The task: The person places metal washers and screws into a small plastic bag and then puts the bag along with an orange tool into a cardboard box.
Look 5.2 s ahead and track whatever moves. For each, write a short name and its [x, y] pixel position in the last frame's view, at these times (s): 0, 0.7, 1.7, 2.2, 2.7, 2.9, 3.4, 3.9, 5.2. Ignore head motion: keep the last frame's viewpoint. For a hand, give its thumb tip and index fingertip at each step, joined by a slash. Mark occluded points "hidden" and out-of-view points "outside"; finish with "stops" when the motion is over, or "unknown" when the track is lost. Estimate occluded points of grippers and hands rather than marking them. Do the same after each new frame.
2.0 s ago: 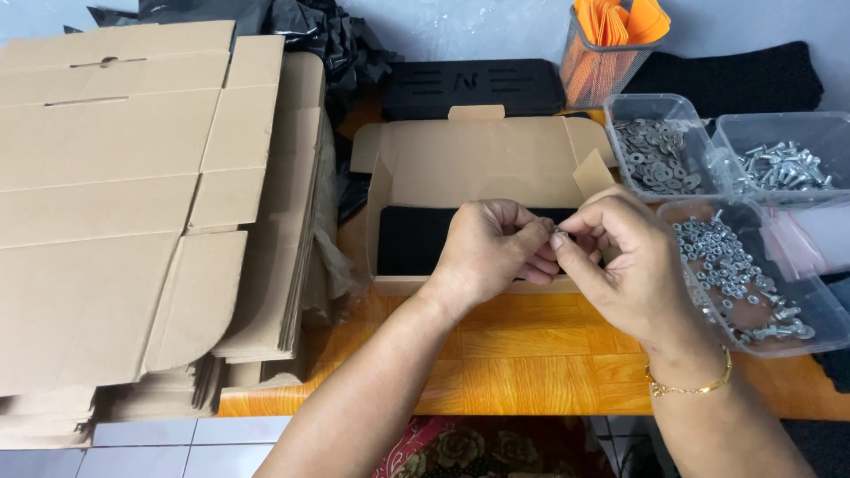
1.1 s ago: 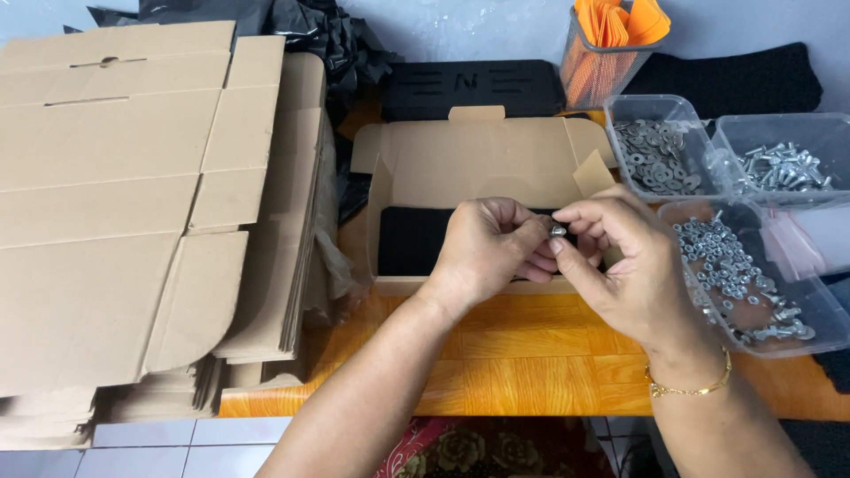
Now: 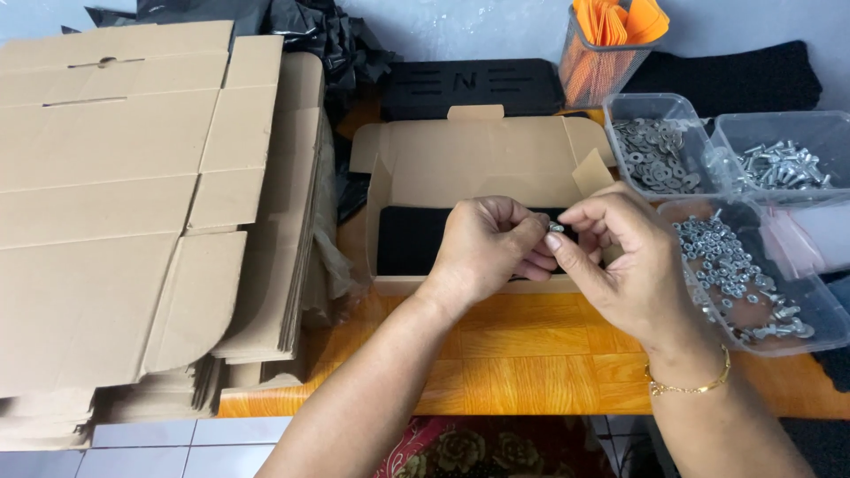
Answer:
metal screw with washers and nut: [554, 227] [575, 216] [571, 221] stops
left hand: [548, 218]/[549, 240] [554, 210]/[568, 230] [561, 223]/[573, 233] [558, 226]/[573, 235] [557, 226]/[571, 236] [559, 225]/[571, 234] [558, 223]/[569, 234] [559, 222]/[568, 228] [555, 224]/[564, 228]
right hand: [553, 235]/[566, 225] [581, 223]/[583, 212] [576, 225]/[583, 218] [575, 220]/[583, 227] [574, 225]/[582, 230] [569, 230]/[578, 217] [572, 227]/[576, 225] [577, 224]/[580, 222] [568, 230]/[577, 227]

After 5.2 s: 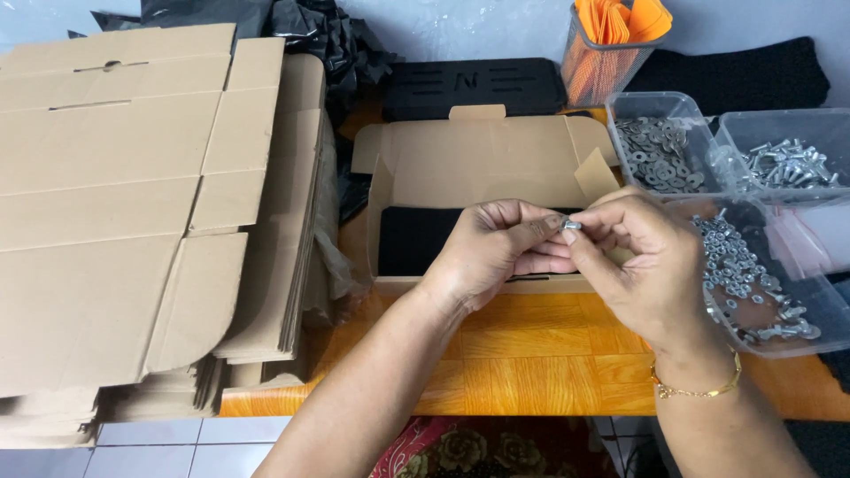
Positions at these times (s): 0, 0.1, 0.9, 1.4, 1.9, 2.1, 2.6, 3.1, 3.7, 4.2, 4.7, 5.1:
metal screw with washers and nut: [568, 224] [569, 226] [565, 229] [557, 228] [559, 230] [559, 232] [563, 229] [566, 226] [565, 218] [540, 237] [504, 237] [492, 228]
left hand: [556, 223]/[565, 227] [555, 224]/[565, 227] [554, 224]/[564, 225] [550, 219]/[562, 229] [552, 222]/[564, 229] [551, 221]/[562, 229] [552, 224]/[565, 229] [555, 219]/[566, 228] [503, 188]/[501, 187] [475, 242]/[469, 233] [459, 232]/[466, 221] [463, 233]/[465, 217]
right hand: [568, 229]/[577, 226] [567, 230]/[582, 232] [568, 227]/[572, 226] [566, 227]/[569, 231] [556, 235]/[567, 226] [563, 235]/[564, 231] [566, 232]/[568, 230] [563, 230]/[573, 229] [561, 218]/[567, 210] [543, 242]/[538, 233] [514, 239]/[510, 235] [501, 234]/[498, 225]

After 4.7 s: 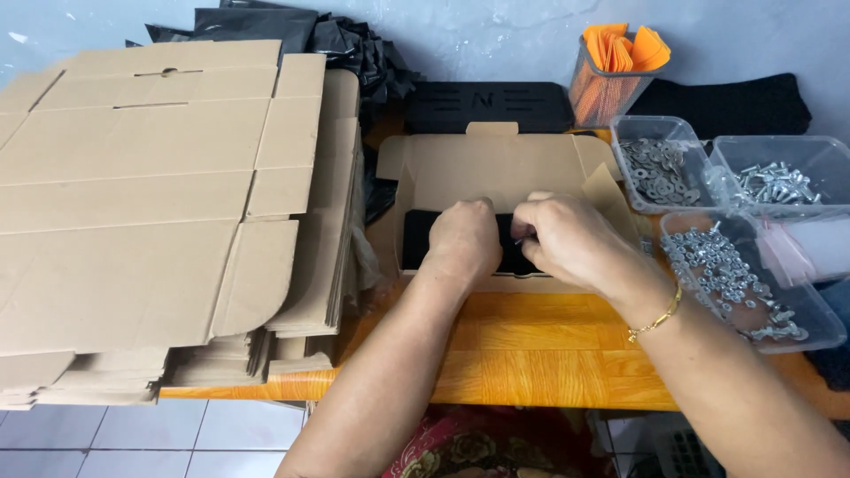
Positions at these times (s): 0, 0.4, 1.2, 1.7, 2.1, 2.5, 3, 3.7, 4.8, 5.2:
metal screw with washers and nut: [519, 240] [507, 233] [512, 237] [511, 237] [508, 234] [510, 234] [498, 233] stops
left hand: [475, 237]/[481, 227] [479, 237]/[481, 223] [488, 237]/[494, 225] [484, 241]/[491, 232] [482, 240]/[488, 231] [487, 233]/[494, 228] [489, 218]/[491, 211] [519, 192]/[496, 214] [529, 217]/[512, 224] [529, 221]/[513, 226]
right hand: [528, 243]/[524, 239] [515, 238]/[512, 231] [521, 240]/[518, 235] [521, 240]/[515, 237] [519, 237]/[516, 236] [522, 239]/[517, 235] [529, 220]/[518, 218] [558, 204]/[542, 191] [778, 230]/[780, 238] [754, 237]/[775, 223]

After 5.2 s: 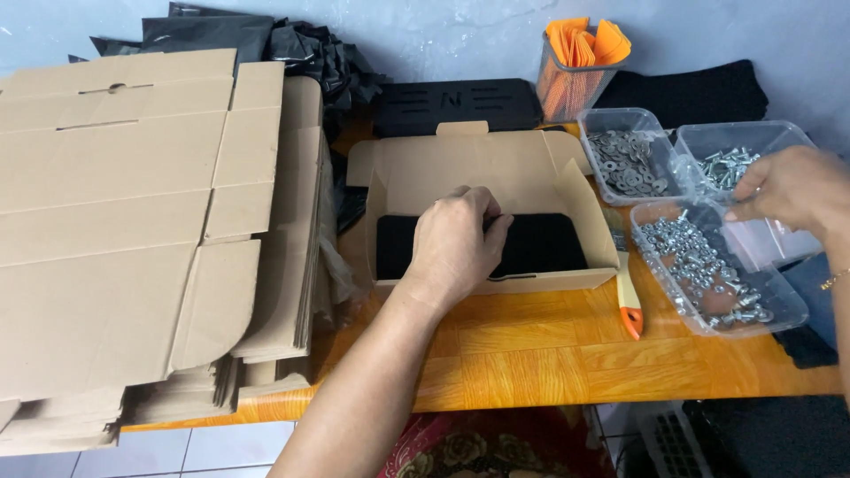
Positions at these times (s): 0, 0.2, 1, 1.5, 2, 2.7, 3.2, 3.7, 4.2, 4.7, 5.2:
small clear zip bag: [768, 232] [775, 228] [499, 206] [507, 189] [483, 183] [481, 215] [485, 217] [487, 224] [490, 237] [490, 213] [483, 211]
left hand: [505, 219]/[490, 225] [506, 219]/[490, 227] [499, 194]/[503, 192] [456, 158]/[455, 156] [470, 189]/[471, 193] [482, 196]/[482, 194] [492, 199]/[491, 198] [478, 177]/[488, 187] [483, 186]/[484, 195] [492, 192]/[490, 198] [480, 175]/[485, 186]
right hand: [724, 220]/[744, 205] [739, 211]/[744, 202] [480, 247]/[473, 244] [525, 184]/[523, 186] [497, 169]/[501, 173] [497, 198]/[497, 202] [492, 201]/[493, 205] [501, 189]/[509, 217] [498, 195]/[507, 217] [513, 180]/[511, 204] [509, 185]/[518, 214]

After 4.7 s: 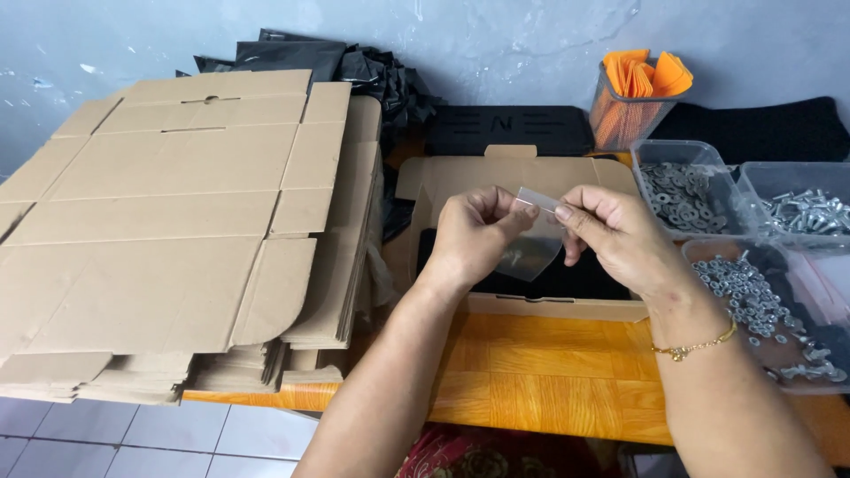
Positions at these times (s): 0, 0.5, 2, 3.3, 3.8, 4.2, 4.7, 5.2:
small clear zip bag: [533, 236] [525, 233] [542, 181] [503, 192] [502, 192] [515, 202] [511, 199] [525, 205]
left hand: [536, 216]/[534, 222] [525, 199]/[530, 209] [524, 203]/[533, 211] [528, 215]/[532, 220] [529, 223]/[530, 222] [531, 222]/[533, 224] [534, 213]/[535, 223] [539, 226]/[527, 237]
right hand: [559, 206]/[555, 229] [554, 210]/[560, 239] [546, 210]/[539, 203] [539, 227]/[534, 216] [546, 218]/[536, 219] [553, 211]/[545, 222] [550, 212]/[544, 220] [551, 206]/[540, 201]

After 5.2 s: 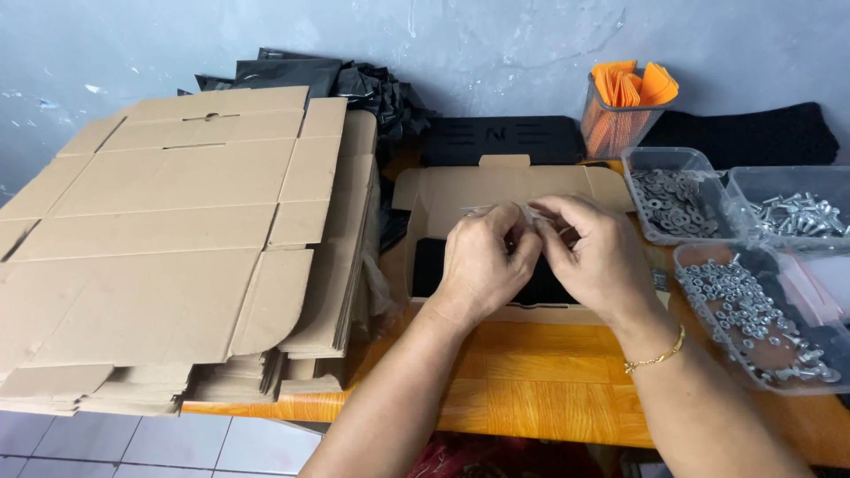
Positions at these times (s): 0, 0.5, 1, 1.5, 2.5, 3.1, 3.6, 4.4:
small clear zip bag: [515, 212] [534, 232] [533, 228] [534, 229] [535, 234] [530, 233] [526, 233] [485, 220]
left hand: [529, 232]/[518, 244] [548, 271]/[528, 195] [545, 259]/[514, 225] [541, 269]/[523, 208] [536, 254]/[520, 228] [535, 251]/[517, 234] [526, 250]/[512, 233] [490, 239]/[470, 219]
right hand: [540, 212]/[529, 208] [543, 227]/[554, 217] [545, 220]/[531, 224] [535, 231]/[533, 233] [530, 224]/[536, 242] [521, 227]/[521, 237] [513, 240]/[519, 247] [515, 269]/[514, 255]

